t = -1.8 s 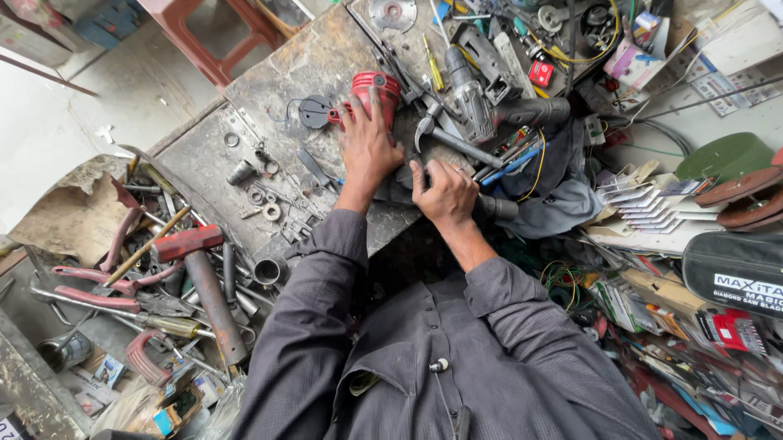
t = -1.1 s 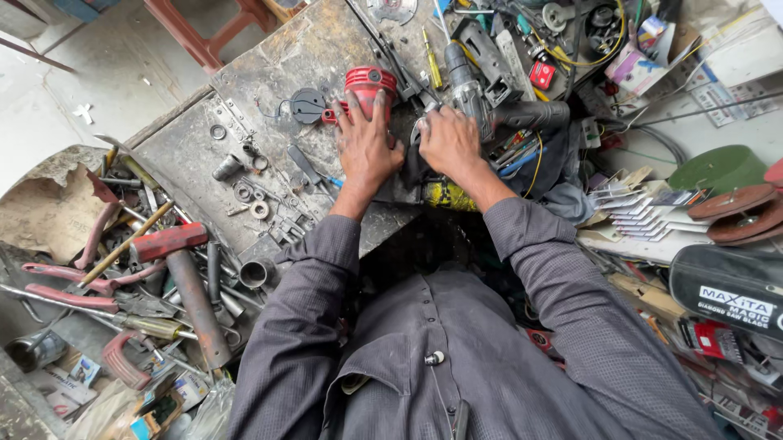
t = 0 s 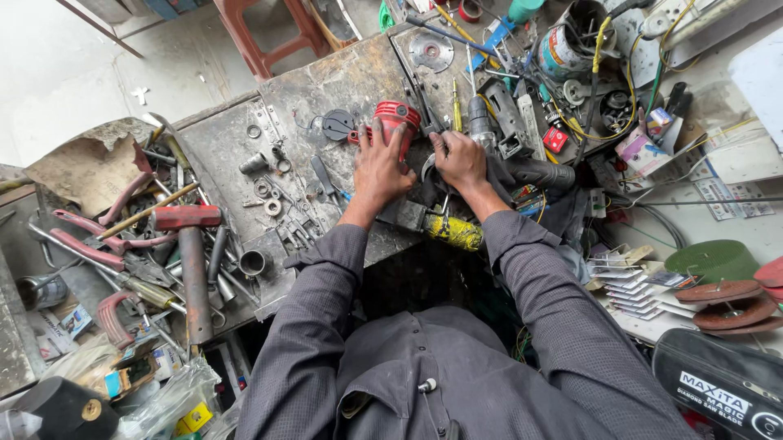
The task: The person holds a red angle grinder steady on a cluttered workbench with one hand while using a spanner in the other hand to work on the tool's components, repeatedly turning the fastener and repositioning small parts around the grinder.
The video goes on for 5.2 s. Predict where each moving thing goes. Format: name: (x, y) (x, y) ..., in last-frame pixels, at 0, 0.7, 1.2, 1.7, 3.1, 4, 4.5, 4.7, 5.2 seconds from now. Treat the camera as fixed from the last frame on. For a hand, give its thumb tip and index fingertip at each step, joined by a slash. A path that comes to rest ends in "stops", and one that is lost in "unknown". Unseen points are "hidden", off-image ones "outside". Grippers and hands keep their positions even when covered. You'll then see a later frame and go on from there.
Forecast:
dark grey cloth rag: (471, 165) (484, 147) (484, 154) (484, 154) (484, 154) (478, 146) (466, 218) (440, 214) (418, 208)
left hand: (410, 175)/(401, 121) (408, 174)/(401, 121) (406, 173)/(399, 120) (404, 172)/(397, 119) (405, 171)/(398, 119) (448, 220)/(415, 202) (436, 217)/(418, 201) (430, 201)/(421, 200) (418, 146)/(380, 99)
right hand: (428, 130)/(442, 142) (453, 165)/(458, 159) (435, 189)/(438, 191) (433, 189)/(436, 196) (440, 219)/(442, 214) (478, 163)/(497, 134) (463, 211)/(486, 210) (431, 204)/(446, 197) (427, 189)/(443, 204)

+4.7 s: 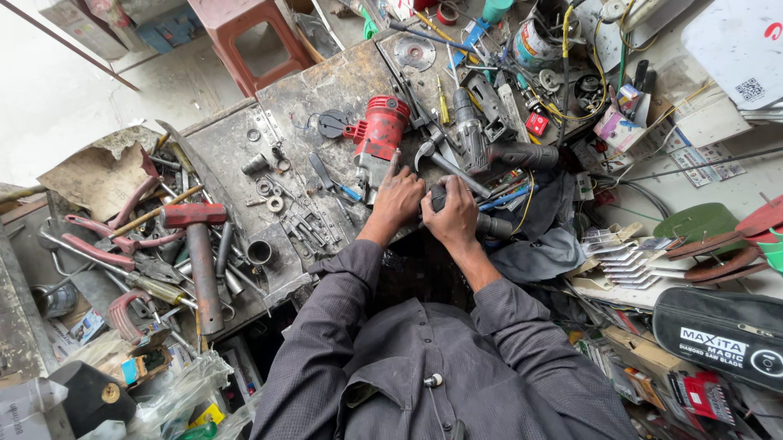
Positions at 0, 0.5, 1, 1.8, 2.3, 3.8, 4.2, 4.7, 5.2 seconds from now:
dark grey cloth rag: (437, 199) (415, 196) (429, 196) (471, 159) (449, 153) (457, 154) stops
thin silver metal pin: hidden hidden hidden hidden (440, 190) (441, 202) (427, 203) stops
left hand: (426, 191)/(417, 191) (410, 138)/(371, 96) (401, 164)/(374, 108) (400, 161)/(375, 107) (405, 160)/(378, 103) (399, 154)/(372, 101) stops
right hand: (427, 190)/(441, 181) (422, 176)/(439, 190) (427, 165)/(442, 178) (425, 127)/(445, 97) (433, 112)/(448, 133) (441, 200)/(445, 195) (440, 212)/(436, 203) (441, 211)/(434, 204) (429, 213)/(436, 197)

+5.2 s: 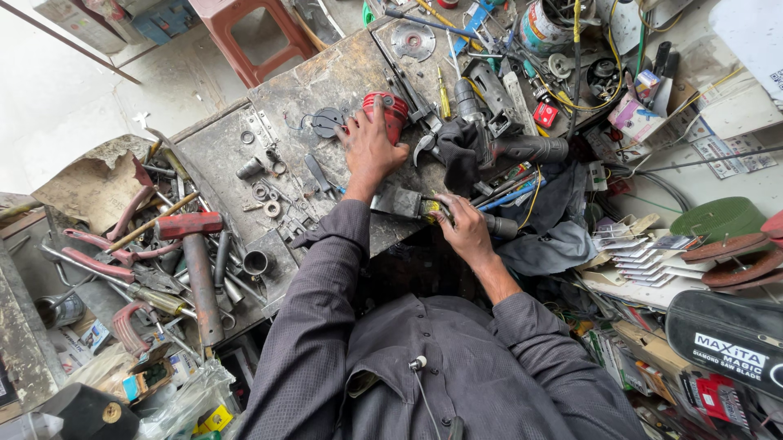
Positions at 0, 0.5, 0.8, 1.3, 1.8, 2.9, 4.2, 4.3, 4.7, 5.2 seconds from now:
dark grey cloth rag: (459, 152) (459, 152) (459, 152) (453, 146) (435, 218) (431, 187) (471, 113) (465, 121) (451, 138) (451, 138)
thin silver metal pin: (431, 200) (436, 200) (448, 203) hidden hidden hidden (443, 181) (443, 181) (443, 181) (453, 182)
left hand: (401, 150)/(373, 97) (403, 141)/(387, 100) (435, 221)/(437, 191) (448, 207)/(431, 199) (440, 197)/(437, 195) (400, 146)/(388, 91) (406, 141)/(392, 85) (405, 141)/(392, 84) stops
right hand: (432, 213)/(438, 196) (445, 208)/(445, 204) (448, 204)/(449, 199) (442, 161)/(455, 125) (425, 201)/(443, 198) (424, 171)/(438, 190) (478, 80)/(491, 86) (462, 110)/(479, 109) (451, 169)/(453, 159) (442, 174)/(450, 178)

